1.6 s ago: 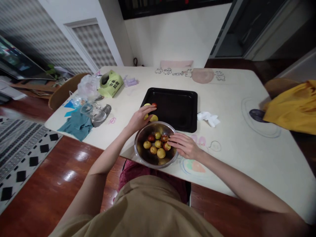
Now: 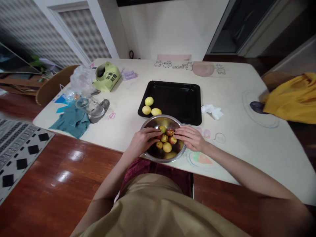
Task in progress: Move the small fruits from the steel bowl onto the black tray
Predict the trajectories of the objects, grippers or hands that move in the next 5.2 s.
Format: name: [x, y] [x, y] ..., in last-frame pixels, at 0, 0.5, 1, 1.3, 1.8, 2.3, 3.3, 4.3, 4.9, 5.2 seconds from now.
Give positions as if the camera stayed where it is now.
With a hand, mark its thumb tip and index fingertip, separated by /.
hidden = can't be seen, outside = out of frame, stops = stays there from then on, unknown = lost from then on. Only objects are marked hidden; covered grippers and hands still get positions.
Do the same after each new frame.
pale yellow passion fruit: [146, 110] [146, 110] [146, 110] [146, 110] [146, 110] [146, 110] [147, 109] [147, 116] [162, 131] [162, 131]
left hand: [159, 139]/[164, 133] [159, 139]/[163, 137] [158, 137]/[160, 136] [154, 133]/[157, 131] [151, 139]/[156, 131] [152, 139]/[157, 131] [150, 111]/[149, 105] [151, 120]/[149, 112] [163, 137]/[169, 127] [163, 137]/[167, 126]
right hand: [183, 143]/[173, 137] [183, 143]/[173, 137] [184, 143]/[172, 136] [184, 149]/[173, 142] [182, 149]/[171, 141] stops

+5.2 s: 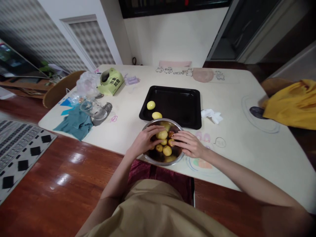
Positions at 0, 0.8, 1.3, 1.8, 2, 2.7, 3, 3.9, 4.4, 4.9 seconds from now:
oval yellow passion fruit: [157, 115] [157, 116] [152, 110] [169, 139] [171, 141] [171, 142] stops
round yellow passion fruit: [151, 105] [151, 105] [151, 105] [151, 105] [151, 105] [151, 105] [151, 105] [152, 105] [150, 107] [151, 125]
left hand: [163, 140]/[167, 130] [158, 118]/[163, 114] [156, 115]/[156, 107] [171, 144]/[174, 134] [175, 145]/[178, 133] [174, 147]/[176, 134] [169, 149]/[173, 137] [150, 110]/[156, 105] [150, 113]/[153, 105] [156, 130]/[152, 119]
right hand: [181, 151]/[170, 143] [182, 151]/[170, 143] [182, 151]/[170, 143] [183, 151]/[172, 142] [182, 150]/[174, 142] [182, 155]/[174, 149] [182, 150]/[174, 143] stops

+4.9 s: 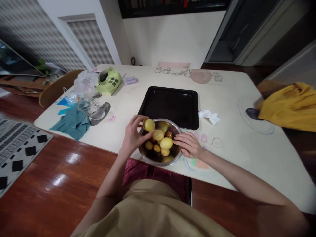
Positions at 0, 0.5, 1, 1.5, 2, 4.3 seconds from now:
round yellow passion fruit: [149, 125] [152, 144] [153, 144] [154, 145] [155, 145] [157, 141]
left hand: [154, 130]/[150, 120] [158, 149]/[153, 139] [158, 149]/[152, 138] [157, 149]/[153, 139] [158, 150]/[155, 138] unknown
right hand: [180, 149]/[172, 143] [181, 149]/[170, 141] [181, 149]/[171, 141] [181, 149]/[171, 141] [181, 149]/[171, 140] [176, 153]/[170, 154]

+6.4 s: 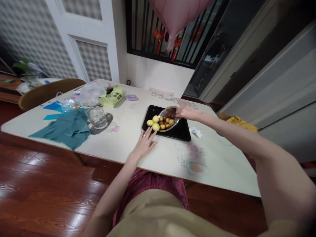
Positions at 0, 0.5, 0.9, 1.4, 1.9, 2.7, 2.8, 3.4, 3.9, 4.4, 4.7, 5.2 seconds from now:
steel bowl: [168, 119] [172, 120] [175, 120] [184, 122] [184, 136] [169, 150] [170, 150] [172, 149] [173, 153] stops
yellow jujube: [168, 126] [166, 129] [163, 131] stops
yellow brown-spotted jujube: hidden hidden hidden [173, 129] [173, 129] [173, 129] [173, 130] [175, 133] [176, 129] [165, 148] stops
left hand: [157, 142]/[157, 131] [157, 142]/[156, 131] [157, 142]/[156, 132] [156, 142]/[157, 132] [156, 140]/[156, 130] [154, 145]/[162, 140] [155, 146]/[162, 140] [156, 147]/[163, 142] [156, 147]/[161, 143] stops
right hand: [176, 117]/[178, 120] [179, 114]/[183, 118] [181, 113]/[185, 117] [191, 114]/[195, 119] [204, 139]/[200, 144] [179, 136]/[177, 135] [176, 130]/[174, 130] [174, 135]/[170, 131] [175, 133]/[169, 126] [165, 152]/[164, 149] [167, 155]/[164, 150] [167, 154]/[163, 147]

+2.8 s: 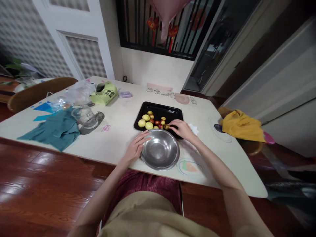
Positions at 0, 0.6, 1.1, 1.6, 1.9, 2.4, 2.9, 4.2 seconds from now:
yellow brown-spotted jujube: [167, 127] [170, 130] [168, 126] [158, 147] [160, 149] stops
yellow-orange jujube: [163, 122] [163, 122] [163, 122] [163, 122] [163, 122] [163, 122] [163, 123] [166, 129]
right hand: [169, 127]/[167, 127] [169, 132]/[165, 129] [167, 131]/[161, 124] [159, 151]/[157, 148] [159, 154]/[156, 149] [159, 152]/[155, 146] [166, 125]/[160, 122] [165, 133]/[161, 128]

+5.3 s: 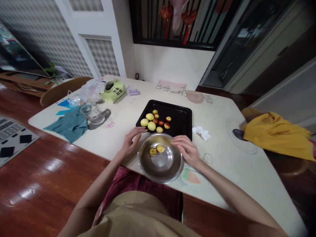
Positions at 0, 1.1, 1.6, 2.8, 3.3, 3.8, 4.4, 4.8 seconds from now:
red-brown mottled jujube: [167, 126] [167, 126] [167, 126] [167, 126] [167, 125] [162, 144] [154, 160] [154, 159]
small yellow mottled jujube: [168, 118] [170, 117] [166, 147] [159, 148] stops
left hand: [141, 134]/[147, 132] [170, 120]/[174, 117] [166, 152]/[171, 150] [167, 129]/[171, 127] [165, 126]/[170, 126] [163, 147]/[167, 142] [153, 161]/[158, 160] [155, 162]/[157, 160]
right hand: [177, 146]/[170, 145] [179, 156]/[171, 151] stops

